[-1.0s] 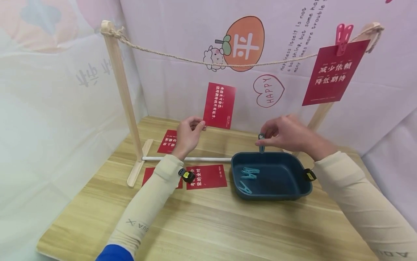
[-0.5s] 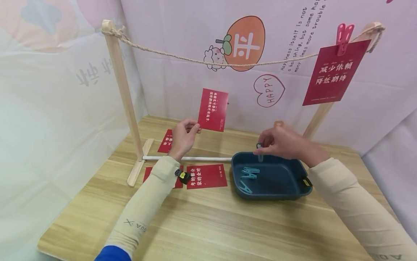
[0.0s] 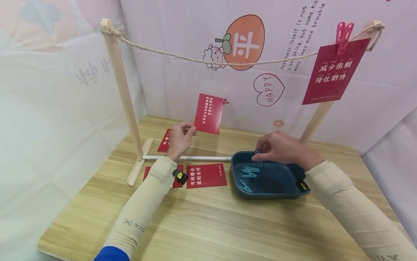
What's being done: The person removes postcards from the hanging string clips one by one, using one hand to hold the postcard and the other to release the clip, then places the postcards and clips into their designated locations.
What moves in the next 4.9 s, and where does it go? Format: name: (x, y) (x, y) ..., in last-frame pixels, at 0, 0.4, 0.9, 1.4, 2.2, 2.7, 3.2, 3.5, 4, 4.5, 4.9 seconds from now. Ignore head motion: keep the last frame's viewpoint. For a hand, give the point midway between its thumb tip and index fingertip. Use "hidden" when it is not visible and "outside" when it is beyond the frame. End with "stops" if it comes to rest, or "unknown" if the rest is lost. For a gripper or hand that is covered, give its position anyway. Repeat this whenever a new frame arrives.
red postcard with small white text: (209, 114) (208, 119) (206, 124) (203, 129) (200, 136) (199, 137) (200, 139) (206, 145) stops
teal clothespin: (257, 157) (256, 162) (254, 167) (253, 171) (252, 174) (251, 176) (252, 177) hidden hidden hidden hidden
left hand: (200, 126) (199, 131) (197, 134) (196, 138) (194, 142) (194, 144) (193, 143) (193, 143) (197, 141) (205, 139) (210, 137)
right hand: (258, 156) (258, 161) (257, 166) (258, 169) (256, 176) (256, 179) (257, 178) (258, 175) (258, 169) (261, 166) (262, 160)

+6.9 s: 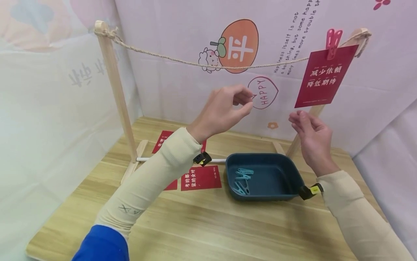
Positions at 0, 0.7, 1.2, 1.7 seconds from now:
left hand: (258, 102) (287, 64) (305, 43) (319, 38)
right hand: (302, 111) (309, 105) stops

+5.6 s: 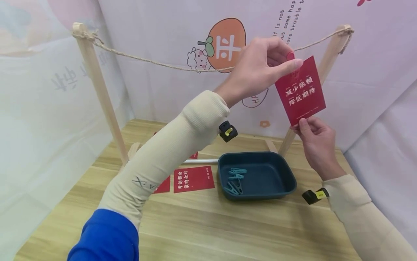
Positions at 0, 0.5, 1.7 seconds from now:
red postcard with large white text: (301, 91) (297, 99) (280, 131)
pink clothespin: (293, 64) (267, 83) (239, 149)
left hand: (301, 61) (275, 79) (244, 149)
right hand: (303, 118) (302, 126) (294, 154)

